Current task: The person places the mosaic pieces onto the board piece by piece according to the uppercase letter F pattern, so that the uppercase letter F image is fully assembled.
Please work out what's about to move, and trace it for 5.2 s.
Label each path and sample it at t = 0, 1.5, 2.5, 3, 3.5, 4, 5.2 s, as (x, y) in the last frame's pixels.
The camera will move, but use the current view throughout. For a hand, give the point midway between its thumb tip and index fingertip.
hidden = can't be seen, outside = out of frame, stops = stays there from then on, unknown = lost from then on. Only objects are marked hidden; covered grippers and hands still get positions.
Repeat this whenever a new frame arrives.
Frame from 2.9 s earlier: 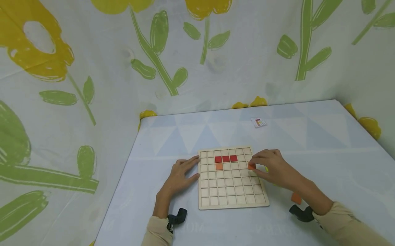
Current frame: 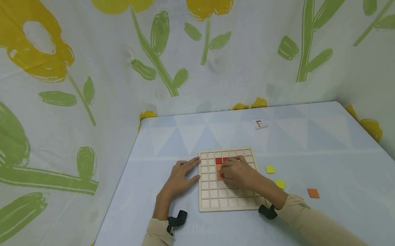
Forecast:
orange square tile: (298, 200) (298, 200) (298, 200) (298, 199) (289, 193) (283, 188) (270, 185)
right hand: (221, 179) (273, 180) (293, 199) (296, 202) (287, 196) (281, 191) (268, 187)

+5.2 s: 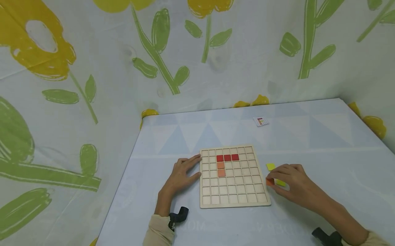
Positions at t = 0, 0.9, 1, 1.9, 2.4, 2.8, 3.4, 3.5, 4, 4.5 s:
orange square tile: (270, 182) (262, 180) (260, 180) (250, 178) (245, 177) (240, 176) (232, 176) (231, 176) (226, 176) (224, 178)
right hand: (267, 184) (261, 183) (261, 183) (250, 183) (243, 180) (239, 179) (230, 179) (229, 180) (224, 180) (222, 181)

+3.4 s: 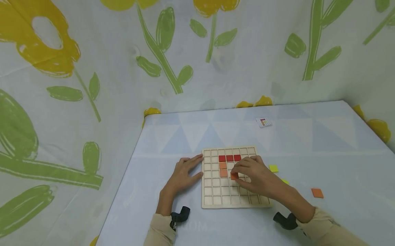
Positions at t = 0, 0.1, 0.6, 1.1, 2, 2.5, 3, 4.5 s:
orange square tile: (235, 176) (233, 176) (229, 177) (227, 178) (224, 181) stops
right hand: (233, 180) (232, 180) (227, 181) (224, 181) (222, 184) (222, 182) (225, 181) (277, 181)

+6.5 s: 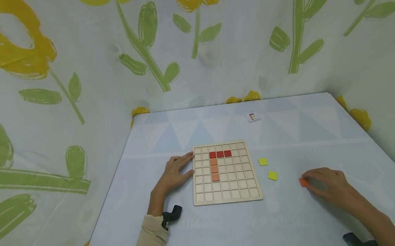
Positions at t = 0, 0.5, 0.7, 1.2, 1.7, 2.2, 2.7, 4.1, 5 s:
orange square tile: (304, 182) (300, 180) (294, 179) (282, 175) (270, 175) (260, 175) (252, 175) (229, 179) (218, 183)
right hand: (306, 185) (302, 183) (297, 183) (281, 179) (270, 179) (257, 178) (252, 179) (228, 182) (216, 185)

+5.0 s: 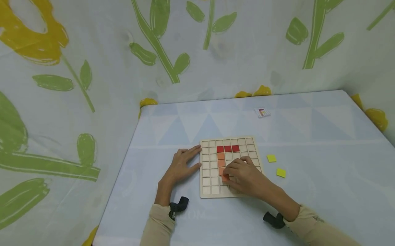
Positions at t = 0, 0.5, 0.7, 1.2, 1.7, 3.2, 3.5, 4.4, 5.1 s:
yellow square tile: (272, 158) (272, 158) (272, 158) (272, 158) (272, 158) (272, 158) (272, 159) (269, 159) (249, 160)
right hand: (224, 180) (222, 180) (222, 181) (223, 180) (226, 181) (269, 158) (271, 160) (269, 161) (248, 162)

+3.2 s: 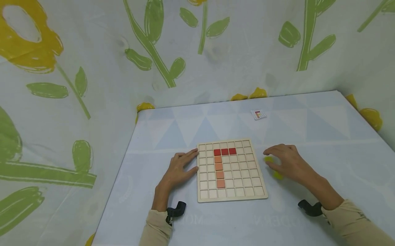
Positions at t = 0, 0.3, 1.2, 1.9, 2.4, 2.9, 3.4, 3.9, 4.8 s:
yellow square tile: (269, 160) (268, 160) (265, 160) (245, 162) (234, 164) (228, 165) stops
right hand: (265, 160) (268, 161) (265, 162) (245, 165) (234, 166) (228, 166) (227, 167) (226, 167) (235, 165)

